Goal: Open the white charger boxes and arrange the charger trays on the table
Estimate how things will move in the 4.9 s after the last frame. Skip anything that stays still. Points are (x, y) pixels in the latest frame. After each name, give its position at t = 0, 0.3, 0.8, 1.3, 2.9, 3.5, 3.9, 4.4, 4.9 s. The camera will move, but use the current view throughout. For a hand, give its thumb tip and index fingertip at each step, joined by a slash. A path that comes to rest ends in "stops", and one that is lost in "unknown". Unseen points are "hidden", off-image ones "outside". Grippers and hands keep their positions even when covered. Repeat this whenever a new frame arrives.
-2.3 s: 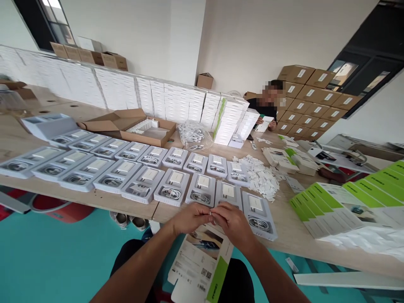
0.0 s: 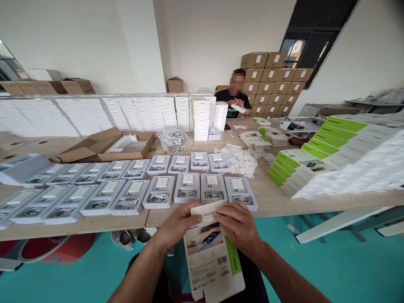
white and green charger box: (211, 252) (211, 257) (208, 252) (207, 249) (196, 256) (200, 242) (203, 249) (199, 262) (200, 265)
left hand: (204, 216)/(208, 211) (204, 220)/(208, 212) (207, 226)/(206, 213) (206, 227)/(205, 219) unknown
right hand: (221, 218)/(212, 218) (217, 224)/(208, 222) (215, 218)/(207, 219) (219, 221)/(215, 218) (202, 232)/(205, 226) (211, 233)/(205, 241) (221, 231)/(218, 206) (219, 222)/(214, 216) (218, 221)/(220, 229)

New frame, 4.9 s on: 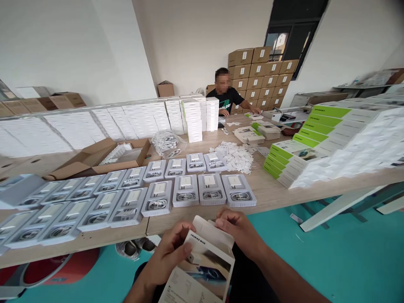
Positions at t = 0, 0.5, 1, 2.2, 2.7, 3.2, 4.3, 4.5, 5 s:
white and green charger box: (201, 269) (200, 267) (198, 263) hidden (195, 217) (187, 215) (214, 227) (216, 247) (211, 257)
white charger tray: (239, 190) (239, 190) (239, 190) (240, 187) (227, 188) (217, 185) hidden hidden hidden
left hand: (190, 240)/(194, 232) (193, 239)/(194, 215) (188, 230)/(192, 221) unknown
right hand: (216, 222)/(219, 230) (211, 233)/(218, 238) (217, 234)/(205, 227) (245, 189)/(237, 169) (230, 190)/(237, 171) (231, 189)/(231, 172) (233, 216)/(224, 193) (233, 230)/(226, 199) (228, 219)/(220, 216)

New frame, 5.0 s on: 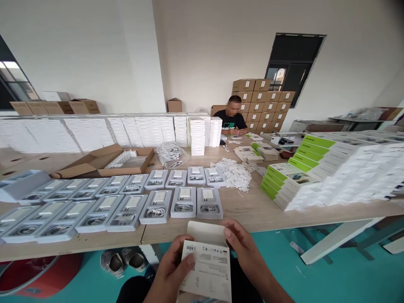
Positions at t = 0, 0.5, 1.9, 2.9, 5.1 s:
white and green charger box: (206, 268) (206, 278) (208, 257) (278, 169) hidden
left hand: (192, 253)/(193, 242) (195, 264)/(199, 250) (193, 236)/(187, 227) (171, 232)/(171, 218) unknown
right hand: (224, 231)/(217, 228) (213, 238)/(215, 247) (215, 255)/(217, 220) (268, 177)/(271, 167) (218, 165)/(221, 169)

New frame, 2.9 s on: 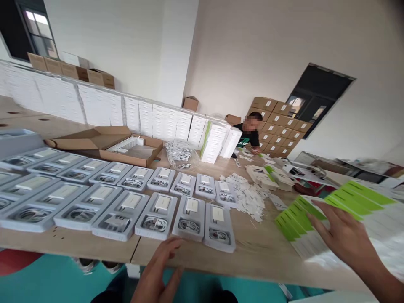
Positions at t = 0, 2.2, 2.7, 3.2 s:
stack of white charger trays: hidden (228, 184) (208, 171) (212, 165)
right hand: (305, 216)/(305, 203) (235, 180)/(234, 185) (210, 169)/(209, 176) (217, 163)/(214, 168)

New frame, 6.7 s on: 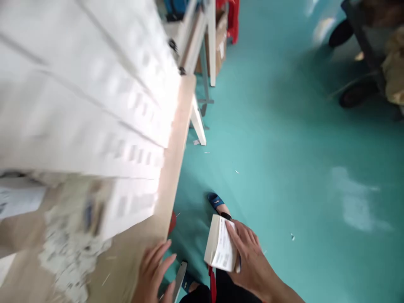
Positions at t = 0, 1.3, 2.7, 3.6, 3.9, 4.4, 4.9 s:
white and green charger box: (222, 244) (12, 249) hidden hidden hidden hidden hidden
left hand: (167, 289)/(175, 260) outside/(7, 211) outside outside outside outside outside
right hand: (234, 258)/(228, 223) (50, 263)/outside outside outside outside outside outside

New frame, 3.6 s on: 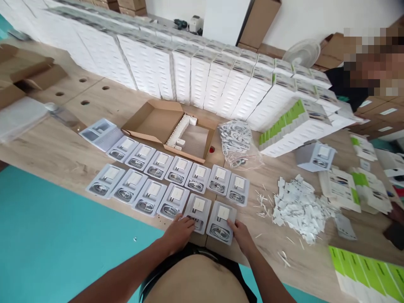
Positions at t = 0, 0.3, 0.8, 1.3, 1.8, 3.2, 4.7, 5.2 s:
coiled white cable: hidden hidden hidden (236, 163) (246, 183) (239, 211) (239, 208) (210, 220)
left hand: (190, 235)/(195, 232) (191, 233)/(198, 232) (196, 239)/(200, 232) (193, 234)/(201, 228) (229, 209)/(225, 197) (241, 201)/(239, 211) (238, 204)/(236, 213) (206, 217)/(206, 218)
right hand: (229, 219)/(226, 221) (233, 220)/(233, 217) (225, 239)/(220, 238) (243, 165)/(238, 162) (251, 180)/(249, 181) (251, 209)/(250, 210) (244, 206)/(242, 211) (218, 223)/(217, 222)

